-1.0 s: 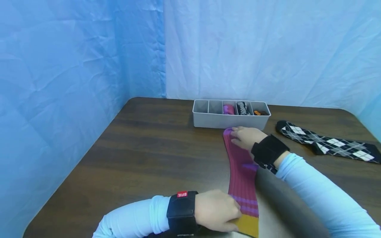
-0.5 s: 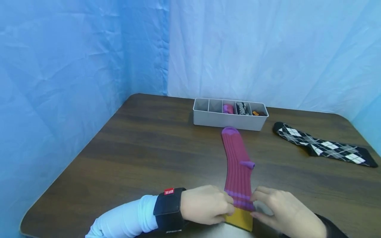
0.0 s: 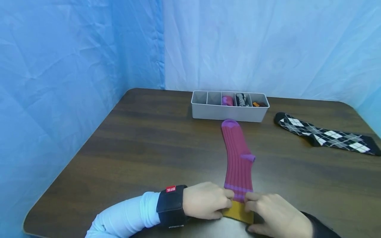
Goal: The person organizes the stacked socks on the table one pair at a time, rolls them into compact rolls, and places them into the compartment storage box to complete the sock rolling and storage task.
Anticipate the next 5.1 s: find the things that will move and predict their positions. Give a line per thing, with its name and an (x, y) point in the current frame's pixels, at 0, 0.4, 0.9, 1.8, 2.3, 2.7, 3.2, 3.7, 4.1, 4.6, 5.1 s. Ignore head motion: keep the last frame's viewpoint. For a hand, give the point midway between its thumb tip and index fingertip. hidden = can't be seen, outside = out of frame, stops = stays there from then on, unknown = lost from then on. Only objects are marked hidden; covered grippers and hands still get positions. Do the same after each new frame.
magenta ribbed socks with yellow cuffs: (239, 167) (236, 167) (234, 167) (234, 163) (234, 164) (233, 166) (230, 171) (230, 171) (230, 173) stops
left hand: (222, 213) (223, 214) (224, 212) (226, 199) (222, 203) (225, 200) (224, 201) (225, 207) (222, 203) (220, 200) (222, 205)
right hand: (244, 222) (244, 222) (245, 216) (243, 209) (245, 210) (247, 214) (242, 208) (241, 213) (243, 211) (243, 205) (242, 212)

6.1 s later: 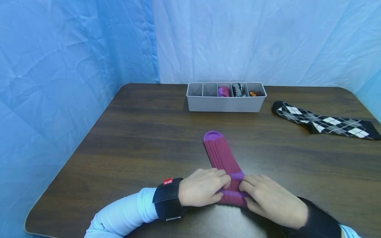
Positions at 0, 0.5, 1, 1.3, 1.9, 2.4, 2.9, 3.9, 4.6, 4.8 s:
magenta ribbed socks with yellow cuffs: (227, 168) (227, 167) (231, 170) (233, 173) (234, 173) (234, 173) (235, 176) (236, 179) (239, 186) (238, 185)
left hand: (221, 191) (221, 197) (219, 195) (221, 196) (226, 191) (227, 192) (228, 197) (229, 198) (227, 192) (228, 187)
right hand: (241, 196) (238, 203) (240, 200) (240, 200) (240, 197) (242, 204) (244, 202) (242, 204) (243, 200) (241, 194)

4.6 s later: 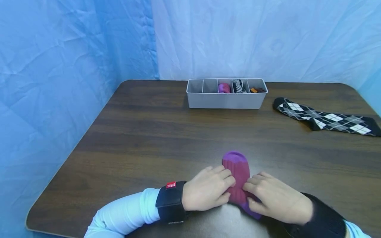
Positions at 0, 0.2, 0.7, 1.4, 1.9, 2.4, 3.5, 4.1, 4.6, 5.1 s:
left hand: (228, 190) (228, 185) (229, 186) (224, 192) (224, 188) (229, 188) (226, 182) (228, 184) (226, 182) (231, 179)
right hand: (243, 198) (241, 192) (242, 200) (243, 199) (244, 186) (239, 193) (241, 187) (241, 183) (240, 187) (239, 183)

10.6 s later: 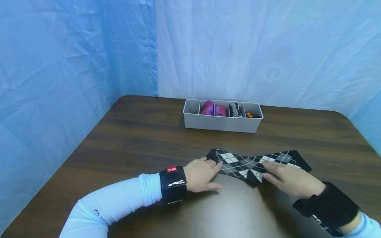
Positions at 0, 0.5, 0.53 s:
black and white argyle socks: (257, 166) (233, 161) (232, 160)
left hand: (220, 174) (199, 155) (199, 155)
right hand: (259, 170) (272, 175) (272, 175)

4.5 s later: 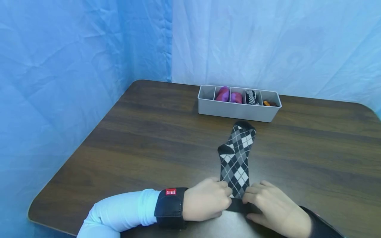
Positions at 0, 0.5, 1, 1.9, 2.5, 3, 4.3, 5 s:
left hand: (221, 206) (228, 189) (229, 190) (226, 184) (225, 185) (226, 183) (228, 184) (227, 181)
right hand: (242, 211) (243, 194) (244, 197) (245, 186) (244, 191) (246, 189) (245, 188) (242, 188)

